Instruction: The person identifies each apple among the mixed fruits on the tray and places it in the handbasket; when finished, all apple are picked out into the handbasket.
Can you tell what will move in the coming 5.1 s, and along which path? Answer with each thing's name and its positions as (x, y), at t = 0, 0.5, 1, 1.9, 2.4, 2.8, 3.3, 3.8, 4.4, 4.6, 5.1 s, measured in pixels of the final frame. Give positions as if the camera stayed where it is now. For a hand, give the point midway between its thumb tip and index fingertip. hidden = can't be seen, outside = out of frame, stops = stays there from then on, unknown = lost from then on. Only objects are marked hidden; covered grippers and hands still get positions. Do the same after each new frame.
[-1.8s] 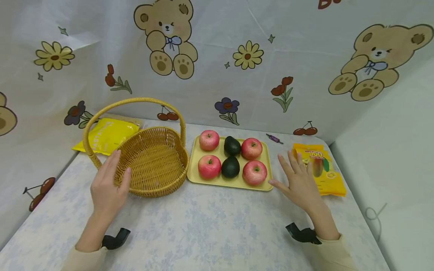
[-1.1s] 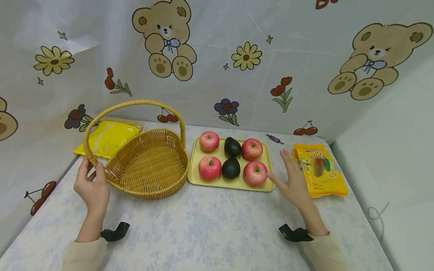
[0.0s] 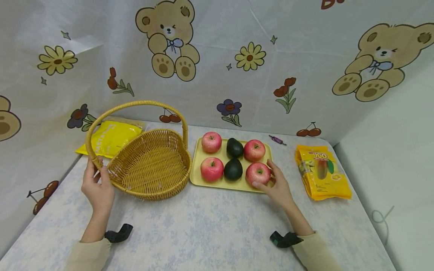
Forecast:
red apple: (258, 175) (258, 175) (258, 175) (253, 164) (215, 156) (169, 155) (145, 154) (140, 159) (139, 163) stops
right hand: (264, 172) (264, 173) (264, 173) (258, 164) (220, 156) (173, 154) (148, 152) (142, 159) stops

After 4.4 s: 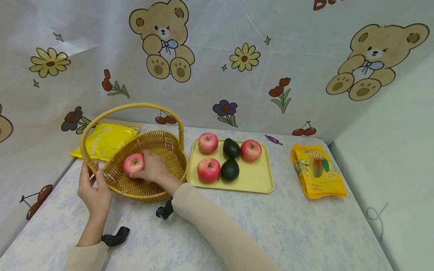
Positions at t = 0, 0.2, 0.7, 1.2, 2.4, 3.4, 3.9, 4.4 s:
right hand: (138, 165) (137, 163) (138, 162) (146, 158) (252, 141) (261, 142) (261, 146) (258, 148)

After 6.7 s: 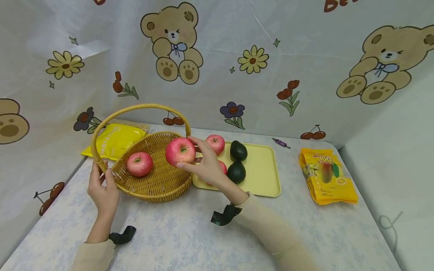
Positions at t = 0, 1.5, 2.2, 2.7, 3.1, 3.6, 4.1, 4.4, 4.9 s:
red apple: (180, 153) (163, 153) stops
right hand: (186, 150) (167, 149) (166, 151) (167, 151) (166, 149) (189, 157) (225, 155) (229, 155) (225, 159)

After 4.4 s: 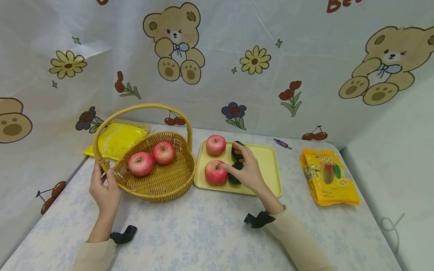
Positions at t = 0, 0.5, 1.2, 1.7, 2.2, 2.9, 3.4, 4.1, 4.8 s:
red apple: (216, 172) (216, 172) (216, 172) (217, 172) (221, 171) (225, 161) (214, 158) (180, 167) (158, 177)
right hand: (231, 155) (227, 159) (220, 167) (218, 171) (220, 171) (224, 161) (211, 157) (178, 167) (159, 176)

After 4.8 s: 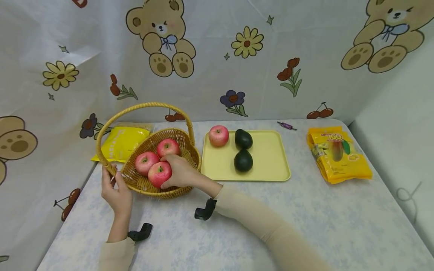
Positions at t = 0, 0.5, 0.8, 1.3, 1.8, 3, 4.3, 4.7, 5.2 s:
right hand: (163, 173) (159, 179) (159, 179) (159, 178) (158, 175) (220, 122) (220, 130) stops

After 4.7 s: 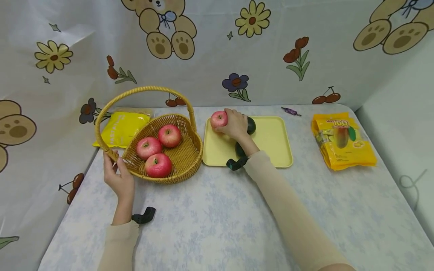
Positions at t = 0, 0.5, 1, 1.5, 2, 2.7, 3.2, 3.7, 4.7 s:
red apple: (219, 120) (219, 121) (221, 117) (224, 116) (219, 120) (189, 140) (179, 147) (175, 150) (175, 153)
right hand: (223, 119) (223, 120) (224, 116) (227, 114) (222, 119) (191, 139) (181, 147) (179, 150) (179, 154)

